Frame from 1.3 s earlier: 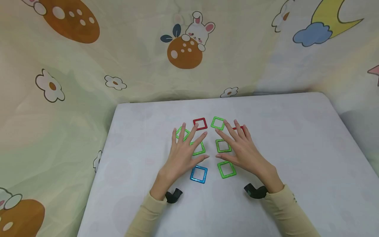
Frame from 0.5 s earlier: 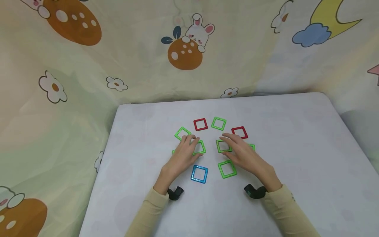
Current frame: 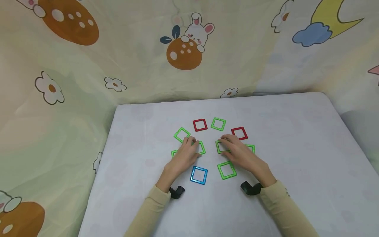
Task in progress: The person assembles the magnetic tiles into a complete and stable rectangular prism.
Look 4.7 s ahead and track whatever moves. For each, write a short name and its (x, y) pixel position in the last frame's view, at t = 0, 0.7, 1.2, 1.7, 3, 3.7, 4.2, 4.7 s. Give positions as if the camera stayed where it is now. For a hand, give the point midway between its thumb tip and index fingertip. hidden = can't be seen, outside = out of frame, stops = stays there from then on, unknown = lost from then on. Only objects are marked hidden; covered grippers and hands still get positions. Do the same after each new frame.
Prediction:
green square magnetic tile: (179, 157) (179, 157) (179, 157) (179, 157) (179, 156) (183, 154) (189, 151) (192, 147)
left hand: (202, 149) (206, 148) (207, 147) (208, 147) (184, 155) (187, 153) (193, 149) (197, 146)

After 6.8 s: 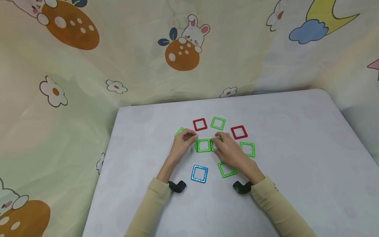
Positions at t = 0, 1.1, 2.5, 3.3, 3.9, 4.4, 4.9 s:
blue square magnetic tile: (200, 174) (200, 174) (201, 173) (204, 161) (204, 154) (203, 152) (203, 150)
right hand: (214, 146) (202, 169) (202, 168) (205, 158) (205, 153) stops

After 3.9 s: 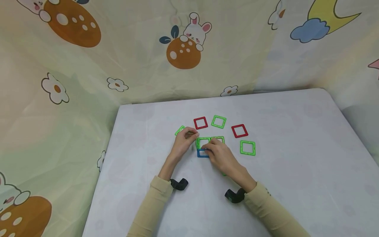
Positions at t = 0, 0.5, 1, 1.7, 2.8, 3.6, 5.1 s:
green square magnetic tile: (228, 167) (228, 167) (228, 167) (228, 167) (227, 166) (225, 162) (214, 147)
right hand: (206, 151) (205, 149) (205, 148) (216, 154) (227, 162) (226, 158) (216, 146)

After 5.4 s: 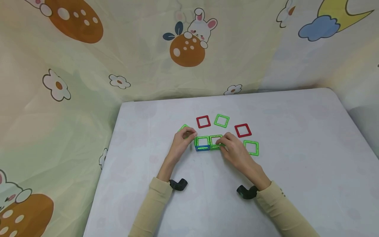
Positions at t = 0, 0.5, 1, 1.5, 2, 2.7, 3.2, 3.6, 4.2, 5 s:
green square magnetic tile: (251, 147) (251, 147) (251, 147) (251, 147) (252, 148) (250, 146) (243, 146) (238, 144) (230, 143) (226, 140)
right hand: (220, 147) (223, 147) (224, 147) (237, 147) (248, 149) (248, 148) (242, 147) (238, 144) (230, 143) (227, 142)

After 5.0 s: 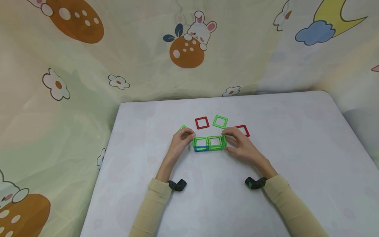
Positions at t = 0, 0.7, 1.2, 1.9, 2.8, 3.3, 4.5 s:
green square magnetic tile: (215, 142) (215, 142) (215, 142) (216, 144) (213, 156) (207, 160) (204, 159)
green square magnetic tile: (194, 142) (194, 142) (194, 142) (194, 141) (199, 139) (202, 138) (202, 137)
blue square magnetic tile: (201, 149) (201, 149) (201, 149) (201, 149) (198, 149) (196, 147) (195, 145)
green square magnetic tile: (216, 147) (216, 147) (216, 147) (216, 150) (207, 160) (200, 160) (196, 159)
green square magnetic tile: (224, 141) (223, 141) (223, 141) (223, 143) (218, 161) (208, 166) (204, 166)
right hand: (225, 142) (223, 142) (223, 141) (224, 145) (223, 161) (217, 169) (241, 137)

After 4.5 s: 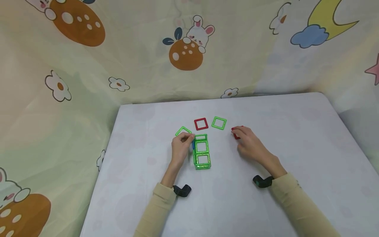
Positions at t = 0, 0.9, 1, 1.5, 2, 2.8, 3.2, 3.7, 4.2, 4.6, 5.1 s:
red square magnetic tile: (239, 132) (240, 135) (240, 135) (239, 135) (238, 136) (230, 140) (224, 140) (219, 142) (214, 143) (211, 143) (209, 143)
right hand: (239, 138) (239, 136) (239, 136) (240, 136) (239, 137) (230, 141) (224, 142) (220, 142) (215, 143) (213, 143) (210, 143)

